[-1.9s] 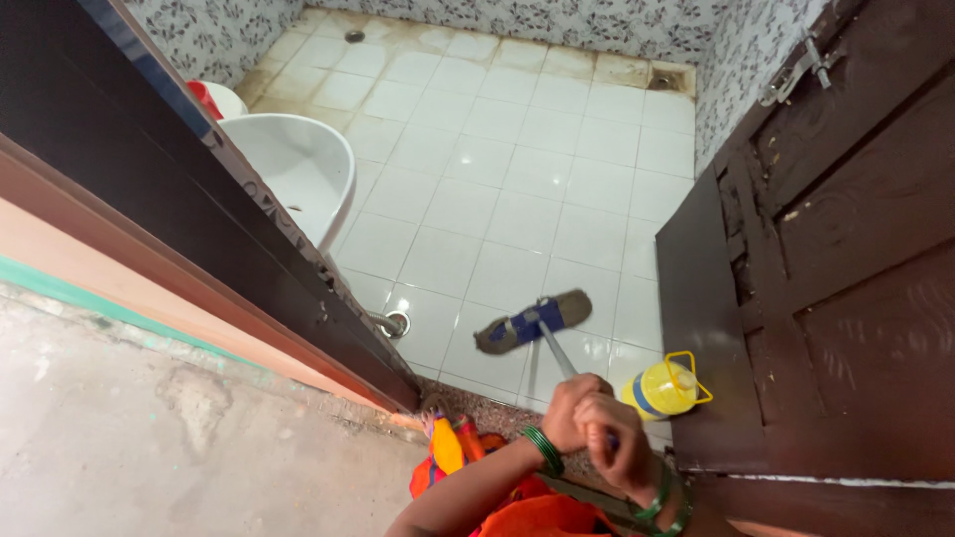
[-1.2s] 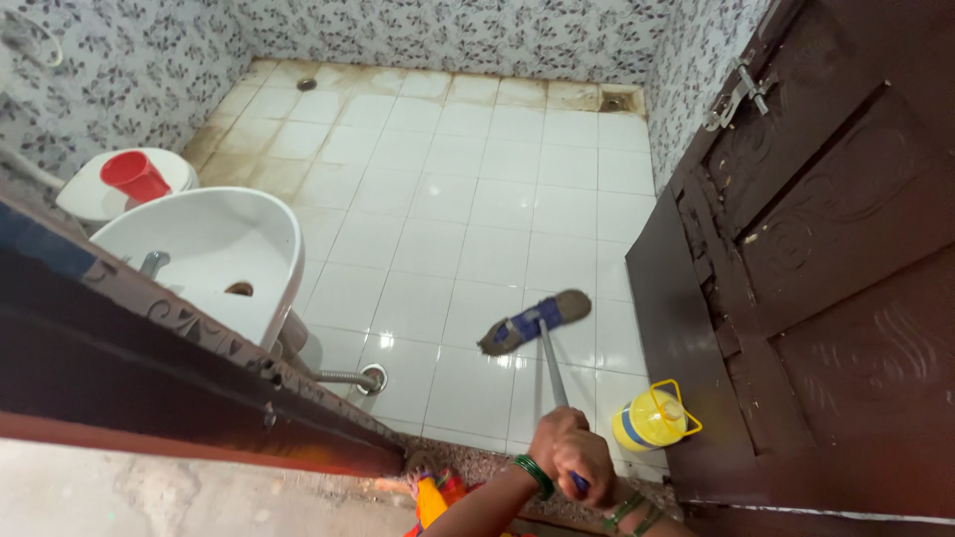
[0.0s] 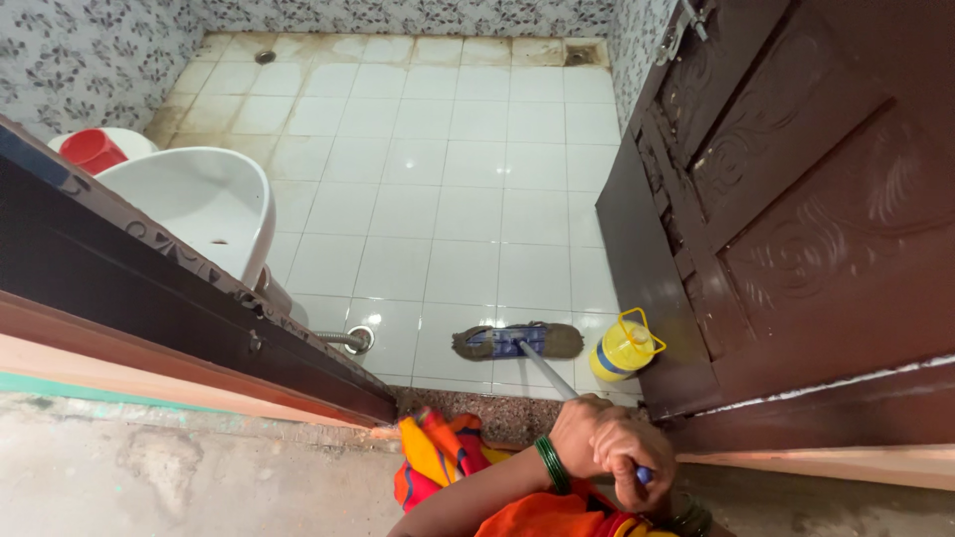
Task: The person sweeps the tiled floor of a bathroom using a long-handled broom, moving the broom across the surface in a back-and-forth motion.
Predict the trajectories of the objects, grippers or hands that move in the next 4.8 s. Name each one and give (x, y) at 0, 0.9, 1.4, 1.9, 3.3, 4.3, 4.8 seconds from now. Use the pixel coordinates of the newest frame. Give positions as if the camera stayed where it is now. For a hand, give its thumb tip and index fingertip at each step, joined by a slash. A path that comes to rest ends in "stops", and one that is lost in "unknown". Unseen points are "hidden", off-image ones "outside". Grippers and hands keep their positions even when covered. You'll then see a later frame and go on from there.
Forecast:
long-handled flat mop with blue head: (518, 342) (500, 221) (503, 323) (526, 323) (393, 216) (410, 327) (382, 244)
left hand: (635, 448)/(624, 427) (539, 358)/(538, 355) (613, 437)/(598, 416) (636, 415)/(617, 403) (488, 312)/(483, 311) (563, 410)/(554, 394) (492, 330)/(487, 329)
right hand: (615, 455)/(611, 460) (515, 373)/(523, 372) (579, 448)/(581, 454) (646, 414)/(628, 421) (473, 320)/(471, 331) (550, 412)/(535, 415) (468, 335)/(465, 347)

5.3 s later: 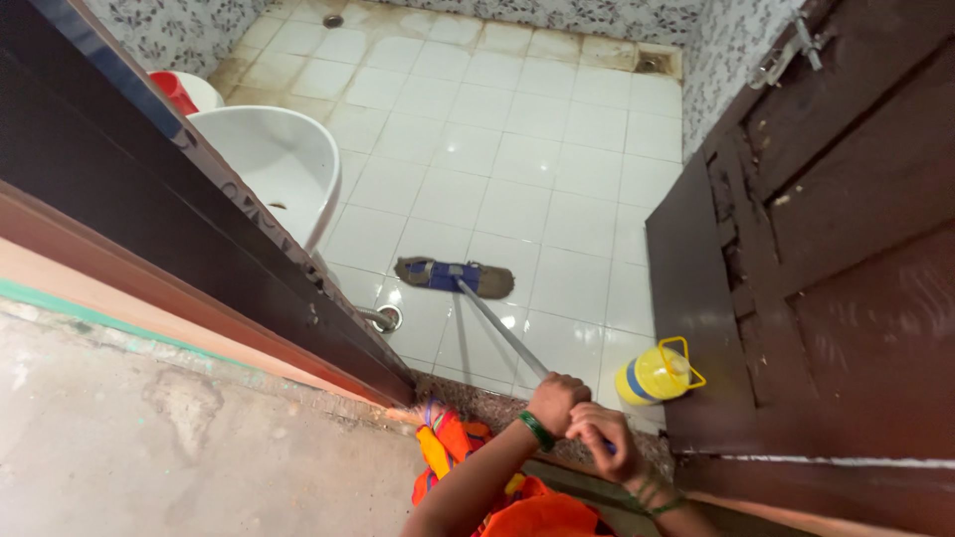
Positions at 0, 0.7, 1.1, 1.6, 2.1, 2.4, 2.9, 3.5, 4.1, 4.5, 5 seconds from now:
long-handled flat mop with blue head: (457, 279) (524, 362) (503, 274) (506, 258) (548, 390) (543, 367) (538, 255) (535, 331) (494, 276) (468, 212) (489, 274)
left hand: (592, 410)/(583, 405) (671, 495)/(673, 472) (609, 396)/(598, 393) (585, 411)/(581, 414) (718, 522)/(700, 503) (678, 494)/(671, 475) (597, 386)/(595, 384) (675, 488)/(668, 465) (614, 429)/(614, 411) (529, 350)/(527, 352) (610, 413)/(603, 409)
right hand: (584, 426)/(574, 439) (697, 522)/(668, 502) (581, 406)/(579, 410) (566, 443)/(571, 449) outside/(728, 527) (677, 525)/(675, 504) (577, 405)/(572, 404) (712, 495)/(689, 489) (620, 433)/(606, 436) (514, 368)/(514, 370) (608, 428)/(603, 431)

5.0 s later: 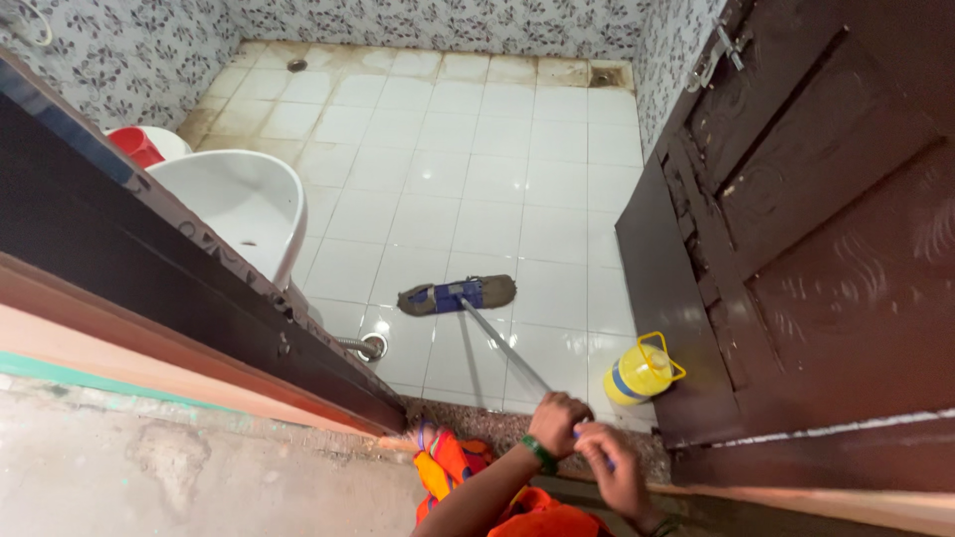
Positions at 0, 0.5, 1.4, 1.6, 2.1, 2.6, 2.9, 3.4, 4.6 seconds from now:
long-handled flat mop with blue head: (460, 297) (494, 359) (478, 249) (499, 281) (570, 372) (578, 286) (576, 242) (594, 333) (530, 294)
left hand: (594, 427)/(586, 423) (621, 454)/(622, 440) (542, 390)/(534, 387) (577, 410)/(565, 412) (698, 524)/(694, 502) (664, 433)/(655, 422) (604, 398)/(609, 399) (698, 503)/(688, 494) (534, 453)/(538, 455)
right hand: (588, 443)/(584, 446) (612, 486)/(608, 488) (508, 422)/(521, 424) (532, 436)/(545, 445) (698, 535)/outside (643, 437)/(640, 444) (600, 408)/(606, 415) (708, 533)/(698, 532) (519, 476)/(518, 483)

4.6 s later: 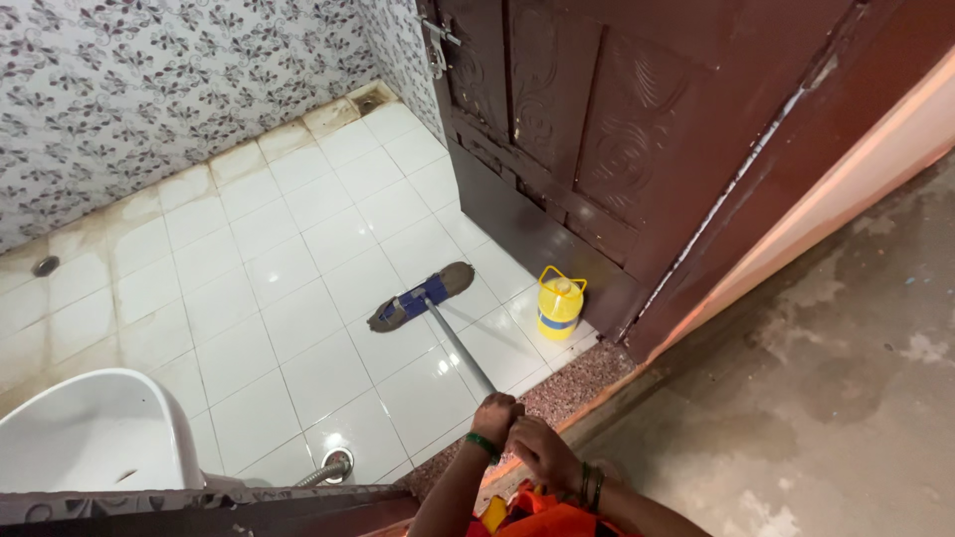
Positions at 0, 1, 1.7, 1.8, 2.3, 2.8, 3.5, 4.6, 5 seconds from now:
long-handled flat mop with blue head: (424, 298) (535, 432) (420, 286) (416, 280) (440, 351) (456, 403) (355, 285) (411, 449) (374, 390)
left hand: (517, 418)/(521, 417) outside/(678, 530) (516, 404)/(515, 403) (506, 411)/(506, 409) (569, 473)/(563, 470) (608, 508)/(606, 492) (468, 378)/(457, 382) (577, 444)/(574, 447) (499, 436)/(498, 440)
right hand: (513, 442)/(517, 449) outside (507, 430)/(507, 434) (494, 440)/(495, 440) (554, 519)/(561, 524) (614, 518)/(594, 517) (439, 388)/(440, 395) (571, 477)/(571, 491) (484, 505)/(493, 505)

